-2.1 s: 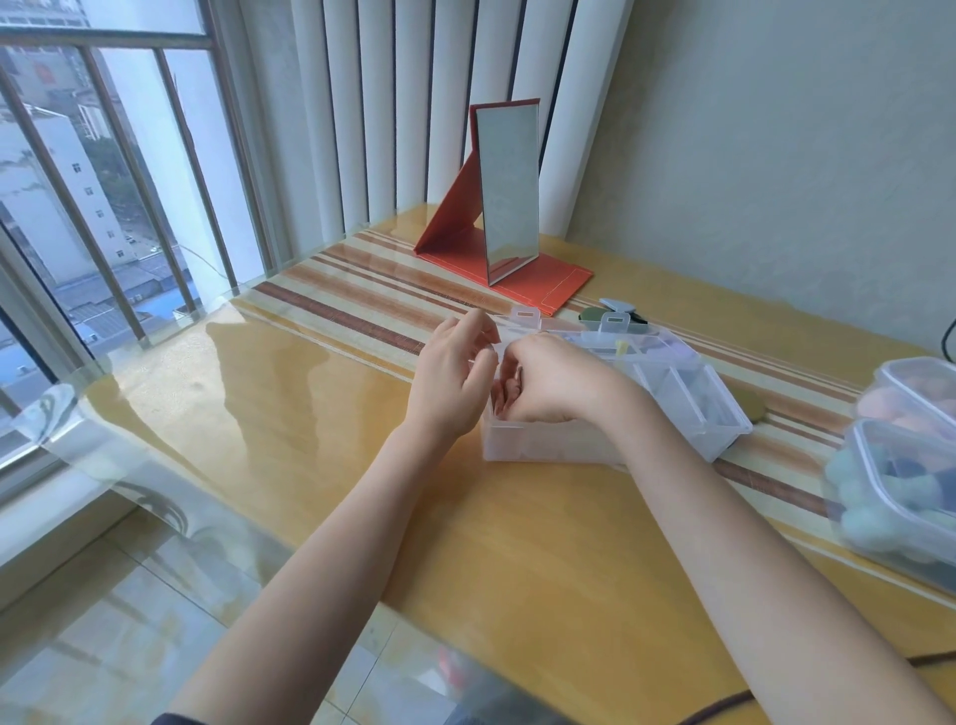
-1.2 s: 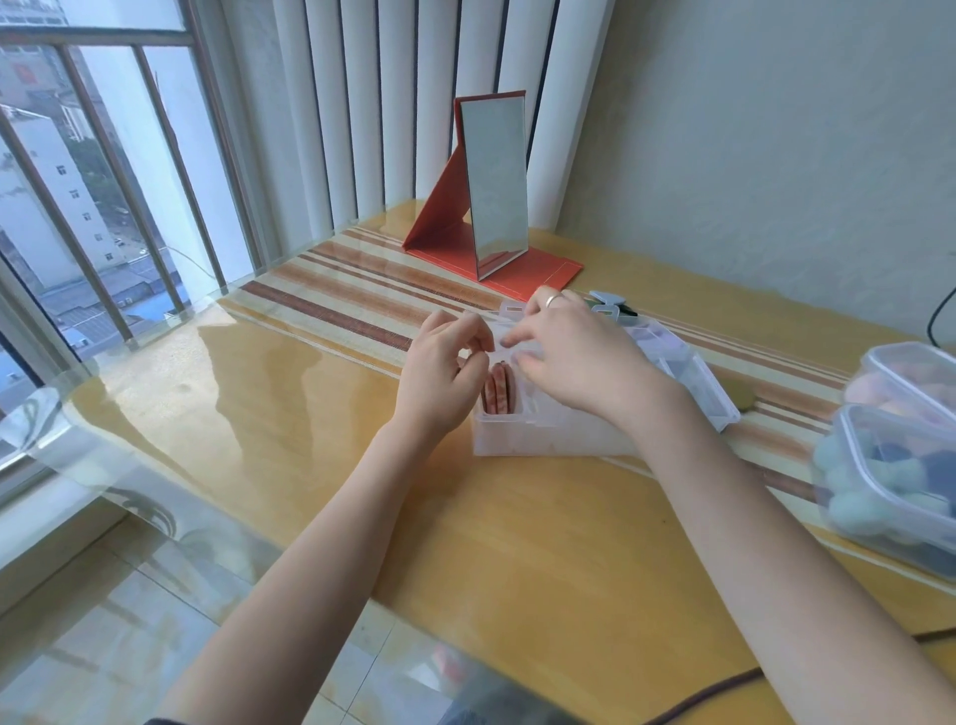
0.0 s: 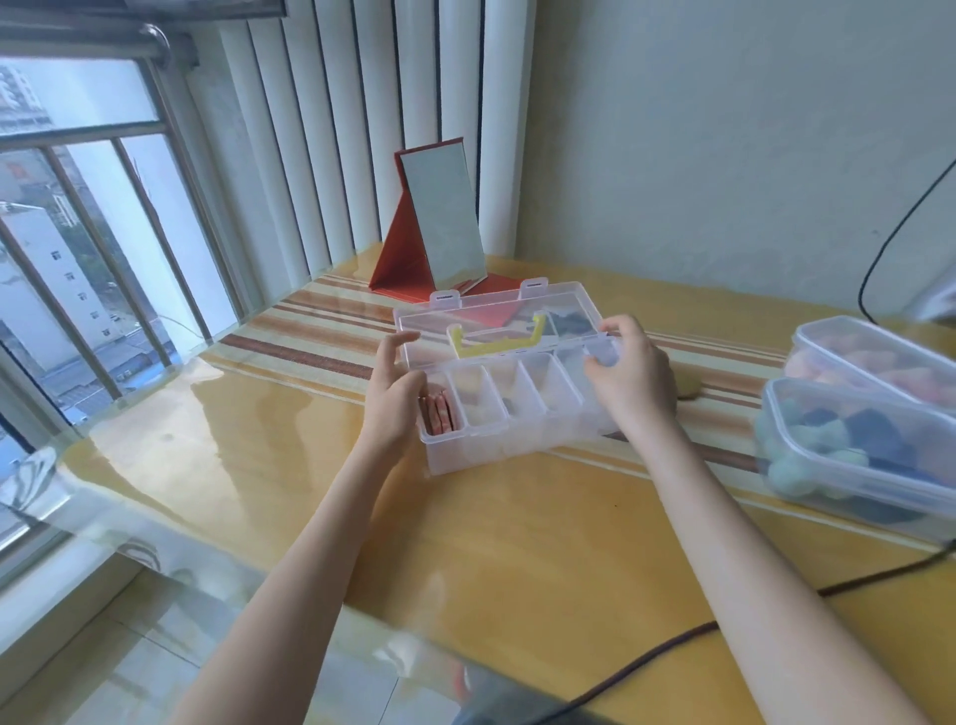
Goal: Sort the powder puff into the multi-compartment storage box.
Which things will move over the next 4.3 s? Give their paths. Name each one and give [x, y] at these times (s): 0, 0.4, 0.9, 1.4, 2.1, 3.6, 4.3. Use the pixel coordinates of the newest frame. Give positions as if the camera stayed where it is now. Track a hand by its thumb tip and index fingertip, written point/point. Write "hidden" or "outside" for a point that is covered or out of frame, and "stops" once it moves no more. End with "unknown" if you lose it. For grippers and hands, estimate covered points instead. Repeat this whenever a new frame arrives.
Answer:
clear multi-compartment storage box: [511, 392] [510, 401] [402, 407] stops
pink patterned powder puffs: [436, 414] [416, 416] [334, 399] stops
olive-brown powder puff: [686, 384] [678, 375] [669, 364] [660, 352] [558, 363] [565, 356] [553, 349]
lilac powder puff: hidden [609, 346] [609, 346] [609, 346] [609, 346] [608, 329] [593, 366]
left hand: [418, 382]/[422, 339] [413, 354]/[384, 338] [668, 375]/[676, 359] [661, 369]/[634, 336] [559, 370]/[539, 350] [560, 369]/[552, 332] [550, 367]/[543, 331]
right hand: [594, 353]/[601, 328] [670, 360]/[653, 345] [677, 368]/[664, 360] [662, 353]/[673, 340] [630, 353]/[616, 356] [596, 327]/[589, 324] [576, 359]/[581, 362]

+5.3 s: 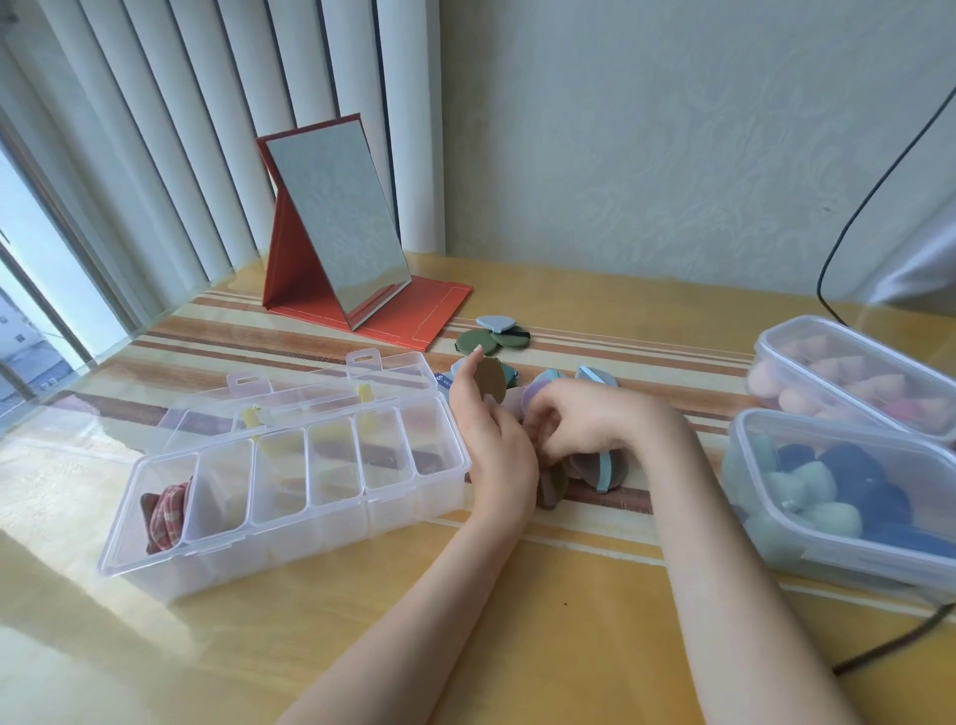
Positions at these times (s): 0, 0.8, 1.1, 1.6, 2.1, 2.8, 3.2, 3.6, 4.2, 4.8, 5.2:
clear multi-compartment storage box: [294, 483] [294, 483] [288, 491] [363, 496] stops
pink patterned powder puffs: [166, 517] [166, 517] [140, 517] [175, 524] [211, 531] stops
olive-brown powder puff: [488, 378] [415, 365] [276, 361] [279, 404] [186, 412] [199, 433] [217, 460] [233, 486] [256, 522] stops
olive-brown powder puff: hidden [471, 351] [354, 361] [346, 401] [302, 489] [277, 505] stops
olive-brown powder puff: hidden [446, 358] [323, 359] [321, 397] [250, 402] [256, 434] [265, 478] [273, 492] hidden hidden hidden
left hand: [486, 411]/[478, 352] [457, 348]/[423, 311] [347, 349]/[309, 304] [352, 395]/[324, 370] [250, 381]/[244, 363] [253, 409]/[263, 384] [248, 410]/[275, 391] [281, 423]/[301, 404] [264, 436]/[296, 429] [305, 427]/[322, 411] [287, 429]/[324, 409]
right hand: [541, 453]/[528, 448] [498, 344]/[483, 347] [391, 445]/[396, 451] [349, 404]/[374, 392] [317, 451]/[291, 468] [277, 408]/[302, 393] [283, 448]/[297, 431] [297, 457]/[294, 469] [300, 460]/[285, 457] [354, 431]/[324, 442] [363, 437]/[336, 449]

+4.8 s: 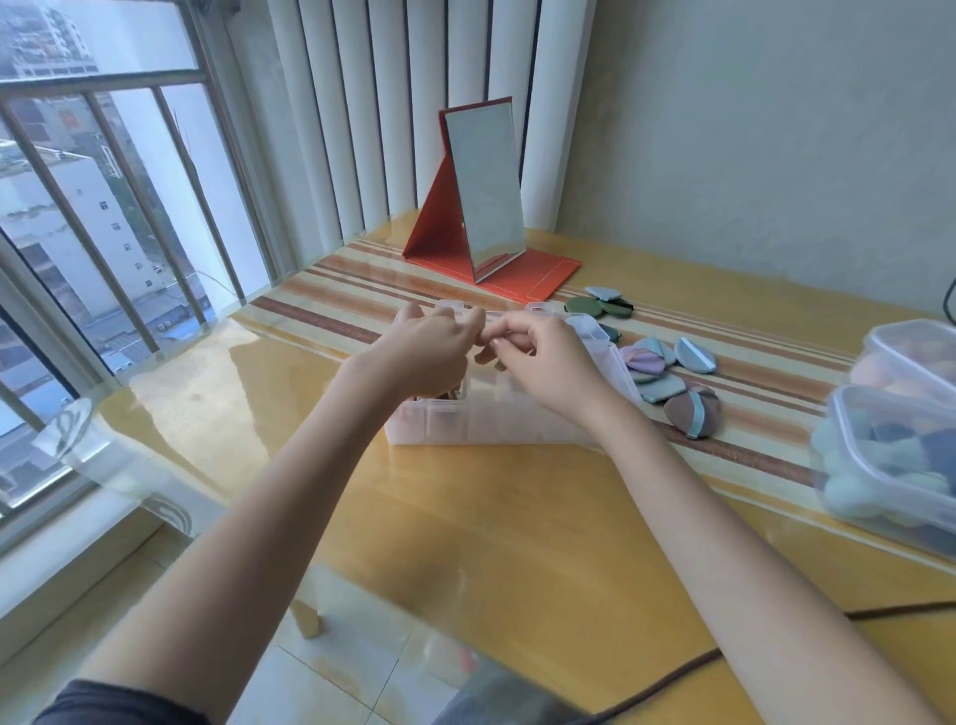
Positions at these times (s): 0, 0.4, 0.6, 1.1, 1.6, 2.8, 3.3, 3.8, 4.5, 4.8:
dark green powder puff: [584, 306] [584, 306] [584, 306] [584, 306] [584, 306] [584, 306] [584, 306] [595, 306] [610, 306] [617, 306]
left hand: [457, 336]/[469, 328] [444, 335]/[469, 327] [469, 309]/[487, 315] [643, 356]/[630, 370] [681, 390]/[681, 360] [665, 376]/[657, 354] [613, 347]/[580, 312] [602, 347]/[573, 313] [605, 345]/[591, 320] [603, 346]/[588, 324]
right hand: [499, 342]/[476, 345] [504, 348]/[483, 353] [524, 336]/[504, 332] [705, 364]/[678, 351] [678, 387]/[678, 386] [691, 378]/[668, 372] [647, 311]/[624, 298] [579, 297]/[572, 301] [591, 316]/[593, 315] [610, 309]/[617, 299]

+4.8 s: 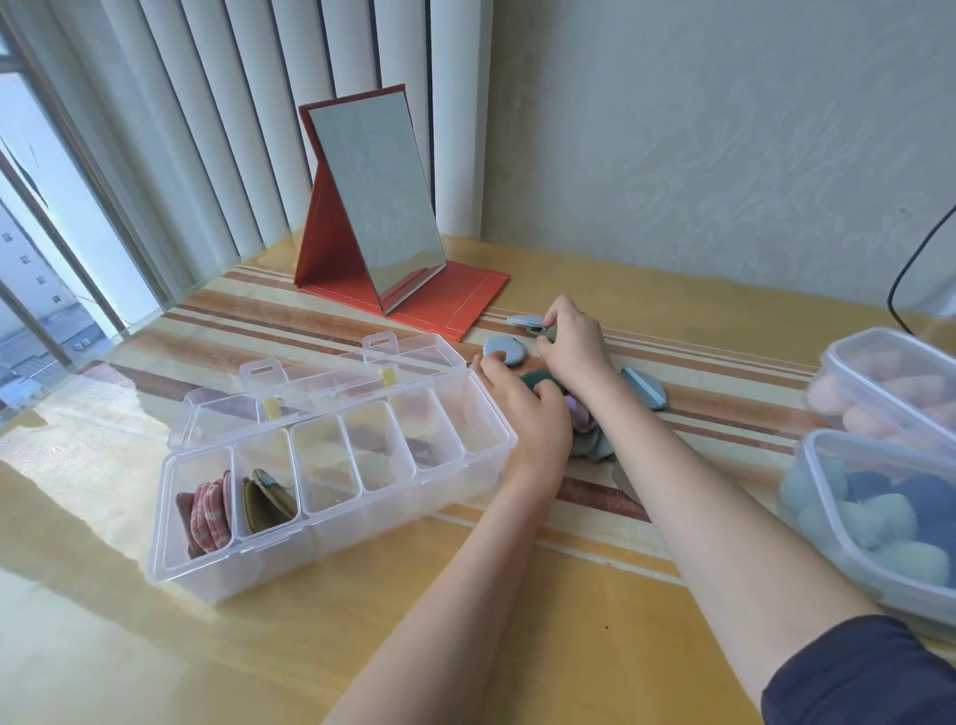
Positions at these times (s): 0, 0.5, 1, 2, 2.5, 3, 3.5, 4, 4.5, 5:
clear multi-compartment storage box: [338, 474] [338, 474] [338, 474] [338, 474] [338, 474] [338, 474] [364, 492] [417, 524] stops
dark green powder puff: [551, 332] [570, 365] [549, 368] [510, 357] [531, 361] [440, 281] [353, 393] [405, 392] [344, 366] [370, 401]
dark green powder puff: hidden [604, 384] [591, 383] [539, 362] [539, 364] [455, 290] [369, 389] [417, 393] [377, 389] [396, 420]
dark teal puff with blue ribbon: [535, 380] hidden hidden [579, 338] [555, 362] [484, 308] [379, 401] [423, 425] [386, 524] [370, 552]
left hand: [536, 393]/[517, 364] [520, 370]/[499, 331] [538, 364]/[539, 339] [518, 365]/[494, 333] [554, 362]/[537, 339] [468, 297]/[467, 252] [381, 383]/[375, 363] [406, 375]/[436, 362] [363, 373]/[381, 335] [365, 380]/[403, 370]
right hand: [544, 336]/[550, 324] [576, 355]/[574, 343] [583, 332]/[592, 335] [584, 337]/[596, 333] [599, 369]/[581, 364] [538, 355]/[513, 346] [466, 440]/[477, 475] [434, 384]/[469, 406] [389, 468]/[432, 478] [425, 407]/[433, 468]

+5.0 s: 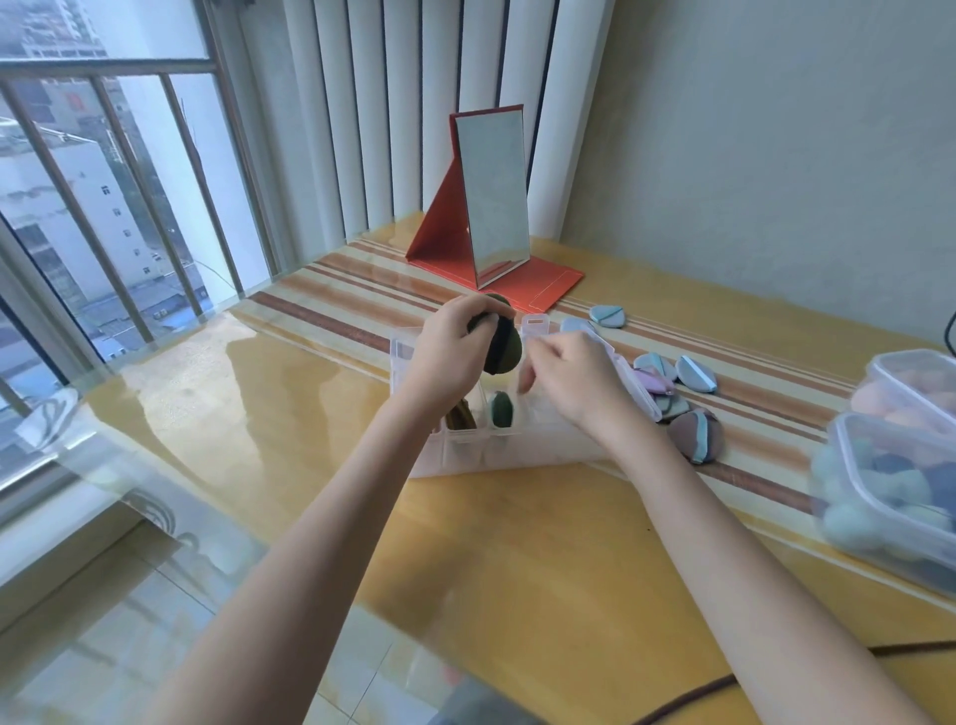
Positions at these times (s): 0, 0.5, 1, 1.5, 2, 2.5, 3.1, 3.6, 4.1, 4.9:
dark green powder puff: [491, 326] [474, 304] [505, 347] [522, 382] [529, 382] [530, 386] [526, 388] [522, 391] [525, 391] [488, 385]
dark green powder puff: [503, 347] [509, 393] [505, 403] stops
left hand: [483, 315]/[512, 313] [456, 308]/[490, 292] [491, 326]/[496, 315] [510, 325]/[510, 338] [499, 349]/[510, 345] [518, 406]/[502, 389] [508, 398]/[510, 388] [513, 400]/[507, 385] [497, 379]/[512, 375] [496, 407]/[485, 400]
right hand: [529, 338]/[528, 386] [504, 360]/[526, 377] [524, 328]/[529, 364] [521, 359]/[546, 358] [525, 354]/[559, 362] [537, 364]/[564, 366] [533, 366]/[562, 366] [527, 376]/[548, 371] [522, 381]/[544, 374] [494, 371]/[517, 371]

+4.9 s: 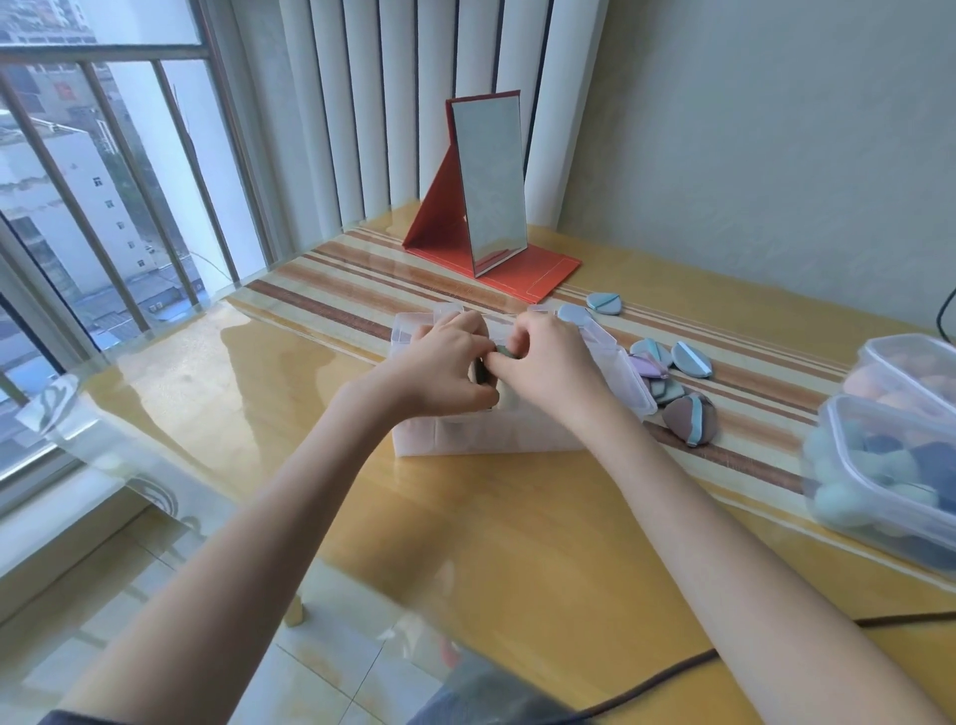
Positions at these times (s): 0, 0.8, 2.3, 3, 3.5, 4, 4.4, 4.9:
grey-blue puff with blue ribbon: [692, 359] [692, 359] [692, 359] [692, 353] [656, 342] [620, 336] [601, 331] [590, 332]
grey-blue puff with blue ribbon: [650, 353] [650, 353] [650, 353] [650, 353] [656, 344] [663, 334] [604, 338] [590, 337]
left hand: [494, 392]/[482, 385] [490, 381]/[495, 367] [693, 399]/[696, 395] [660, 391]/[667, 372] [654, 345]/[636, 328] [595, 331]/[607, 319] [601, 332]/[594, 320] [586, 342]/[581, 323]
right hand: [491, 356]/[514, 356] [487, 360]/[503, 389] [700, 350]/[676, 329] [674, 361]/[684, 352] [654, 321]/[656, 330] [665, 318]/[668, 318] [631, 297]/[621, 306] [573, 308]/[568, 304]

